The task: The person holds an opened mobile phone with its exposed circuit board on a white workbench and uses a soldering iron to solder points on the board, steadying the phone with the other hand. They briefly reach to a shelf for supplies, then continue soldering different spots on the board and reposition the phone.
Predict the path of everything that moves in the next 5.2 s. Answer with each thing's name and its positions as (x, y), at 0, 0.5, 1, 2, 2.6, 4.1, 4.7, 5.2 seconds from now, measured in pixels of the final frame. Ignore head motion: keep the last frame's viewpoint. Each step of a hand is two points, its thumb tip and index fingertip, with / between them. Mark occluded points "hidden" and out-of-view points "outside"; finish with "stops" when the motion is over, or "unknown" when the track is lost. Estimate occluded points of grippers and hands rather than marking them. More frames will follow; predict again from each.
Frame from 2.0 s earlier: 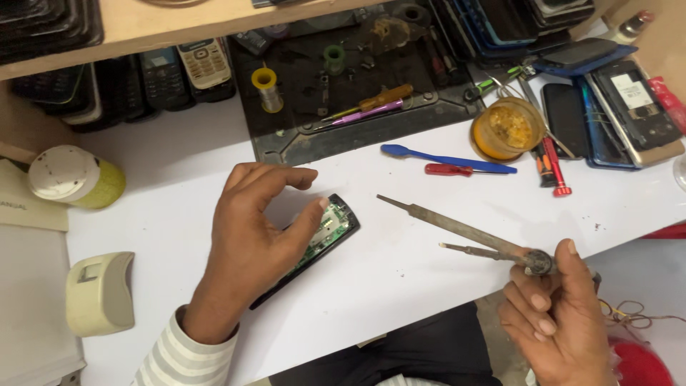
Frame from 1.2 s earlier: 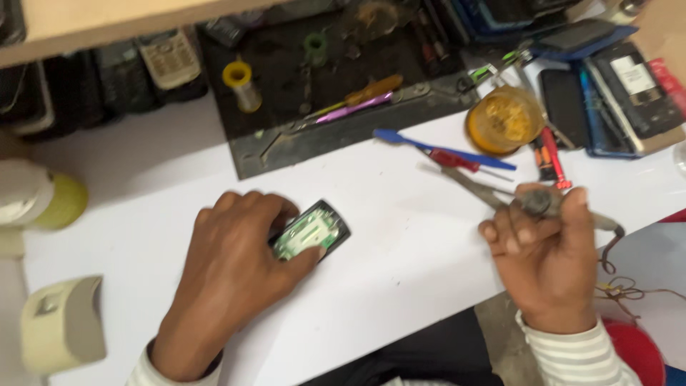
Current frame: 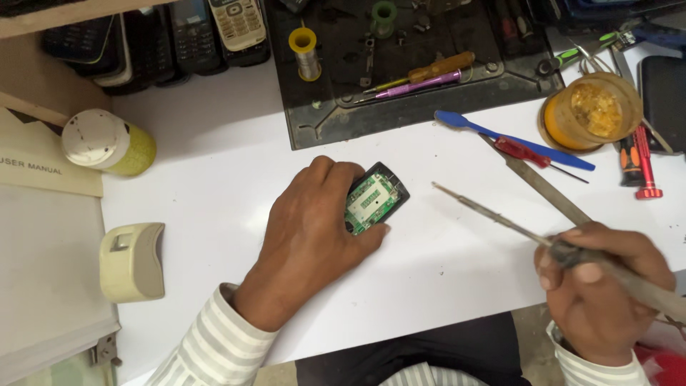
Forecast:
grey-handled soldering iron: (566, 254) (529, 280) (512, 286) (506, 288) (512, 287) (509, 283) (508, 282) (499, 270)
right hand: (579, 258)/(574, 243) (528, 283)/(535, 259) (510, 291)/(517, 268) (501, 292)/(509, 270) (509, 293)/(516, 269) (504, 287)/(515, 268) (502, 288)/(509, 265) (504, 283)/(497, 258)

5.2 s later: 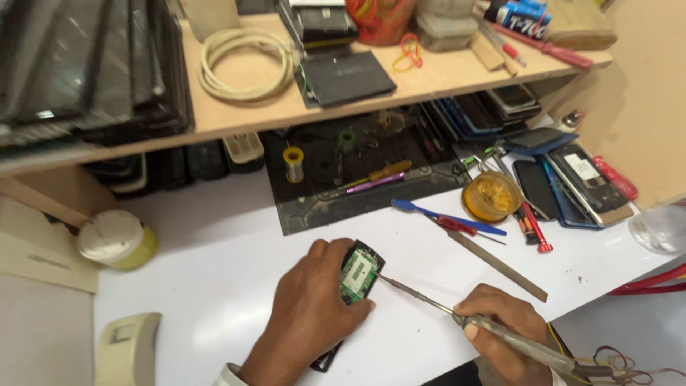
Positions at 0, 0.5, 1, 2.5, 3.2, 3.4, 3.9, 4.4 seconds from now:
opened black phone with green circuit board: (354, 287) (346, 292) (351, 299) (353, 306) stops
grey-handled soldering iron: (467, 320) (459, 315) (475, 310) (499, 315) (490, 321) (488, 323) (497, 296) (497, 288)
left hand: (368, 310)/(350, 246) (358, 291)/(353, 243) (368, 292)/(372, 234) (361, 295)/(363, 241) (366, 294)/(364, 239) (365, 294)/(364, 240) stops
right hand: (474, 330)/(463, 310) (465, 323)/(457, 305) (479, 318)/(472, 302) (512, 311)/(508, 303) (497, 318)/(499, 304) (494, 318)/(497, 304) (508, 284)/(494, 291) (508, 275)/(500, 282)

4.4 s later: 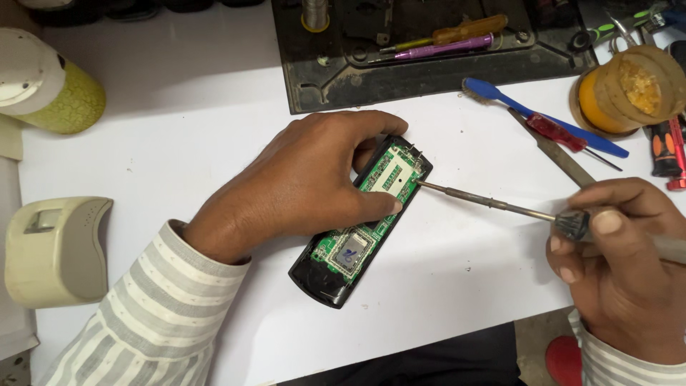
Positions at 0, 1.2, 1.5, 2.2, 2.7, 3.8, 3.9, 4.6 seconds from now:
grey-handled soldering iron: (572, 224) (599, 218) (589, 209) (578, 202) (573, 205) (569, 219) (566, 221) (597, 240)
left hand: (382, 212)/(391, 139) (379, 209)/(397, 131) (379, 211)/(394, 135) (381, 211)/(396, 135) (378, 209)/(396, 137) (378, 209)/(393, 138) (377, 209)/(393, 138) (381, 210)/(403, 127)
right hand: (600, 210)/(578, 218) (646, 221)/(606, 240) (629, 208)/(593, 237) (613, 193)/(581, 220) (604, 198)/(579, 218) (596, 221)/(580, 226) (592, 225)/(577, 228) (614, 258)/(613, 232)

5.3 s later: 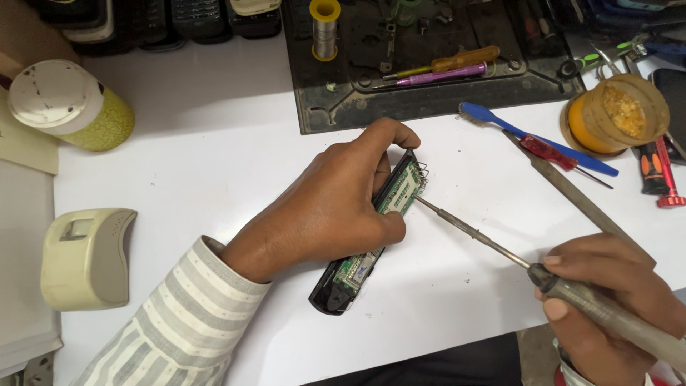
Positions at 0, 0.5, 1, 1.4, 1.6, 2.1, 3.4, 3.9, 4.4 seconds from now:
opened black phone with green circuit board: (372, 236) (370, 236) (368, 233) (359, 218) stops
grey-handled soldering iron: (547, 280) (539, 282) (587, 271) (616, 243) (623, 250) (574, 261) (555, 267) (553, 268) (571, 261)
left hand: (388, 225)/(408, 150) (386, 227)/(407, 150) (384, 224)/(419, 153) (373, 216)/(397, 151) (367, 210)/(389, 162) (367, 211)/(381, 166) (369, 211)/(381, 169) (369, 211)/(381, 171) (370, 211)/(386, 151)
right hand: (550, 286)/(565, 264) (540, 291)/(560, 271) (614, 295)/(598, 253) (639, 266)/(629, 243) (660, 268)/(627, 240) (602, 273)/(593, 258) (567, 274)/(574, 249) (567, 274)/(574, 250) (590, 271)/(591, 252)

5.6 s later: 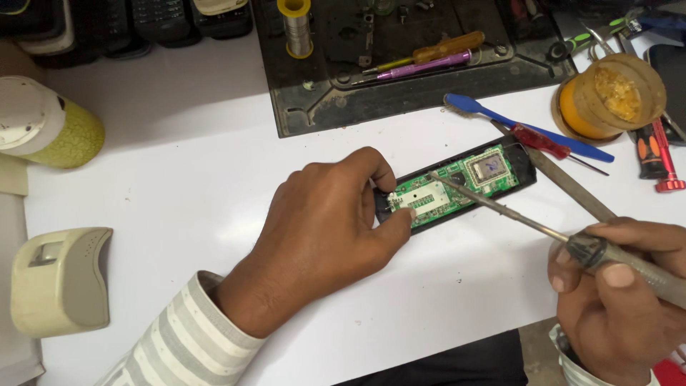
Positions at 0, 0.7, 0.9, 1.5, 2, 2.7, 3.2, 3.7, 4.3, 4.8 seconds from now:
grey-handled soldering iron: (586, 250) (547, 252) (546, 254) (540, 261) (536, 268) (543, 265) stops
left hand: (397, 220)/(382, 202) (377, 196)/(383, 193) (378, 197)/(383, 194) (381, 188)/(382, 185) (387, 186)/(383, 186) (385, 190)/(382, 189) (384, 190)/(381, 189) (384, 191)/(381, 189) (382, 191)/(380, 191) (402, 237)/(383, 189)
right hand: (609, 259)/(600, 242) (571, 257)/(570, 240) (569, 257)/(570, 239) (564, 273)/(568, 247) (545, 275)/(557, 248) (558, 272)/(573, 244) (555, 273)/(574, 245) (558, 275)/(574, 247) (564, 274)/(570, 249) (559, 270)/(569, 245)

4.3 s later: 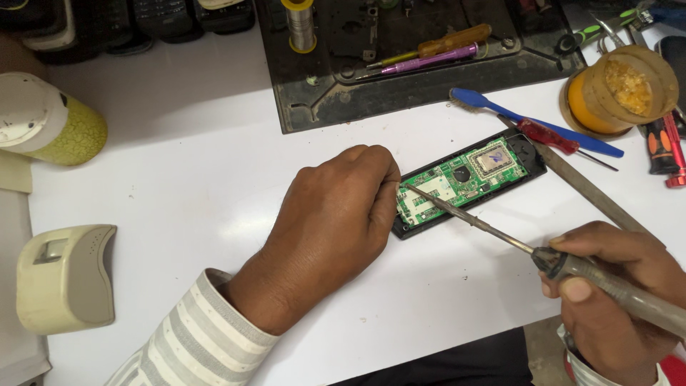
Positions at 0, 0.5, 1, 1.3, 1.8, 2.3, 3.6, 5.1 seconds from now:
grey-handled soldering iron: (550, 261) (549, 259) (556, 258) (559, 258) (561, 259) (554, 263) (550, 267) (544, 274)
left hand: (388, 187)/(386, 188) (409, 233)/(389, 186) (409, 235)/(390, 193) stops
right hand: (573, 270)/(579, 245) (568, 267)/(578, 241) (583, 269)/(580, 246) (586, 266)/(584, 243) (589, 269)/(589, 243) (581, 276)/(580, 252) (567, 277)/(575, 248) (562, 290)/(570, 259)

